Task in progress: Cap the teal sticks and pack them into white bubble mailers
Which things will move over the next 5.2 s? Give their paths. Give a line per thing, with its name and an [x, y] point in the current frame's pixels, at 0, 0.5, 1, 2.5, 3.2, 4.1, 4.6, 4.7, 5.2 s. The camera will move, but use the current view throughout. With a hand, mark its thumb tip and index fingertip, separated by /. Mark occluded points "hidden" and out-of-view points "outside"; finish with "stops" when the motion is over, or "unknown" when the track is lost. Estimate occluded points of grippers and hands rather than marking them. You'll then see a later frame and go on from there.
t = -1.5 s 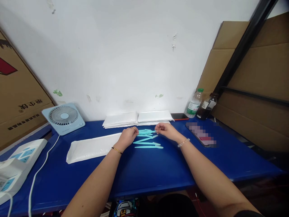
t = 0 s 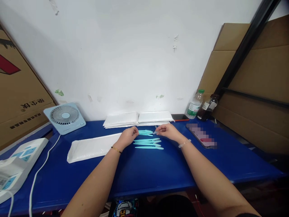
right hand: [157, 134]/[156, 132] [158, 129]/[158, 128] [157, 132]/[156, 129] [159, 125]/[159, 121] [156, 126]/[158, 125] [152, 129]/[154, 130] [158, 124]/[157, 125] [158, 124]/[157, 125] [161, 127]/[164, 128]

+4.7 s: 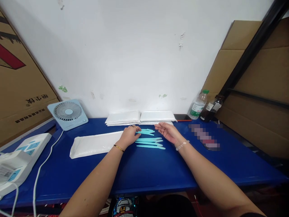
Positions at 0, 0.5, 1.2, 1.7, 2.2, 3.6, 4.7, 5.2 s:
right hand: [160, 123]/[159, 124] [163, 127]/[167, 128] [158, 128]/[159, 128] [158, 127]/[158, 128] [157, 128]/[156, 129] [158, 127]/[159, 128] [158, 130]/[158, 128] [160, 129]/[158, 127]

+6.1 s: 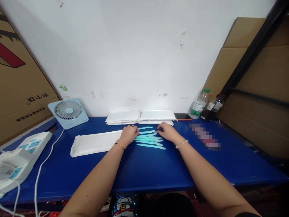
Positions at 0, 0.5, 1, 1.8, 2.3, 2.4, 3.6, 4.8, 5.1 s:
left hand: [138, 133]/[137, 134] [137, 129]/[138, 129] [140, 126]/[140, 131] [140, 127]/[139, 132] [144, 131]/[143, 135] [143, 131]/[142, 134] [136, 129]/[137, 131] [145, 136]/[144, 131] [146, 142]/[145, 136]
right hand: [158, 132]/[158, 130] [162, 125]/[161, 123] [160, 124]/[160, 122] [158, 126]/[159, 127] [156, 128]/[155, 130] [159, 126]/[158, 127] [160, 126]/[159, 125] [154, 137]/[152, 131] [153, 145]/[149, 137]

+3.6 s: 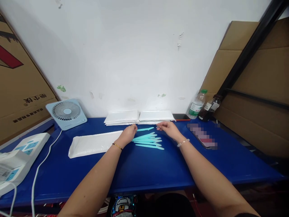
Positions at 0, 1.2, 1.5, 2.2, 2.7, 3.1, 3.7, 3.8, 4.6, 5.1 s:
bunch of teal sticks: [148, 140] [149, 140] [147, 139] [155, 123] [158, 123] [151, 132] [155, 131] [154, 132] [147, 134] [145, 132]
white bubble mailer: [95, 144] [95, 144] [95, 144] [97, 143] [106, 124] [123, 134] [129, 120] [126, 115] [119, 122] [121, 122]
left hand: [135, 129]/[136, 132] [144, 137]/[143, 131] [144, 143]/[144, 137] [117, 149]/[119, 133] [94, 108]/[91, 106] [105, 119]/[114, 119] [129, 120]/[139, 116] [124, 119]/[134, 114] [115, 117]/[121, 116] [117, 119]/[127, 117]
right hand: [159, 126]/[157, 126] [152, 138]/[151, 131] [152, 145]/[148, 137] [152, 130]/[152, 130] [153, 125]/[154, 126] [144, 147]/[143, 136] [149, 130]/[155, 135] [147, 131]/[151, 135] [147, 138]/[150, 140] [150, 135]/[151, 134]

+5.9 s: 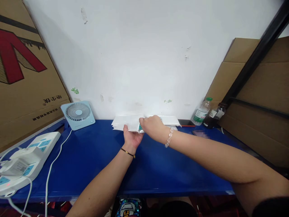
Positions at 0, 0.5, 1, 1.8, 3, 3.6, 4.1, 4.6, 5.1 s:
white bubble mailer: [129, 124] [132, 123] [133, 124] [132, 124] [138, 125] [141, 124] [161, 118] stops
white bubble mailer: [130, 120] [130, 120] [130, 120] [130, 120] [130, 120] [130, 120] [130, 120] [129, 120] [134, 127]
left hand: [127, 124]/[135, 117] [126, 123]/[132, 116] [126, 122]/[132, 116] [127, 123]/[132, 117] [145, 124]/[145, 122] [149, 126]/[148, 122] [135, 126]/[135, 127] [131, 123]/[133, 124] [131, 122]/[135, 119]
right hand: [146, 125]/[144, 124] [144, 118]/[141, 120] [145, 123]/[134, 115] [139, 132]/[135, 119] [154, 127]/[155, 120] [161, 119]/[158, 120] [173, 115]/[175, 113] [140, 122]/[140, 123] [154, 132]/[150, 129]

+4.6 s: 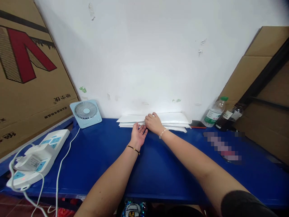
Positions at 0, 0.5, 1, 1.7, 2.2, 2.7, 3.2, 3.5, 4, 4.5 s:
white bubble mailer: [135, 119] [141, 127] [145, 127] [142, 130] [130, 117] [124, 106] [128, 96] [109, 134] [110, 139] [110, 139]
bunch of teal sticks: hidden hidden hidden hidden [157, 134] [153, 138] [154, 139] [159, 140] [160, 139] [163, 143]
left hand: [138, 122]/[140, 124] [138, 122]/[142, 118] [142, 120]/[144, 118] [137, 123]/[138, 121] [128, 112]/[124, 107] [130, 104]/[124, 95] [134, 104]/[127, 94] [126, 140]/[124, 124] [147, 151]/[149, 149] [157, 135]/[154, 128]
right hand: [146, 122]/[146, 123] [163, 133]/[158, 129] [162, 136]/[163, 136] [159, 145]/[158, 136] [163, 139]/[163, 138] [162, 142]/[162, 139] [163, 140]/[162, 138] [174, 142]/[173, 136] [176, 141]/[175, 139] [174, 153]/[168, 133]

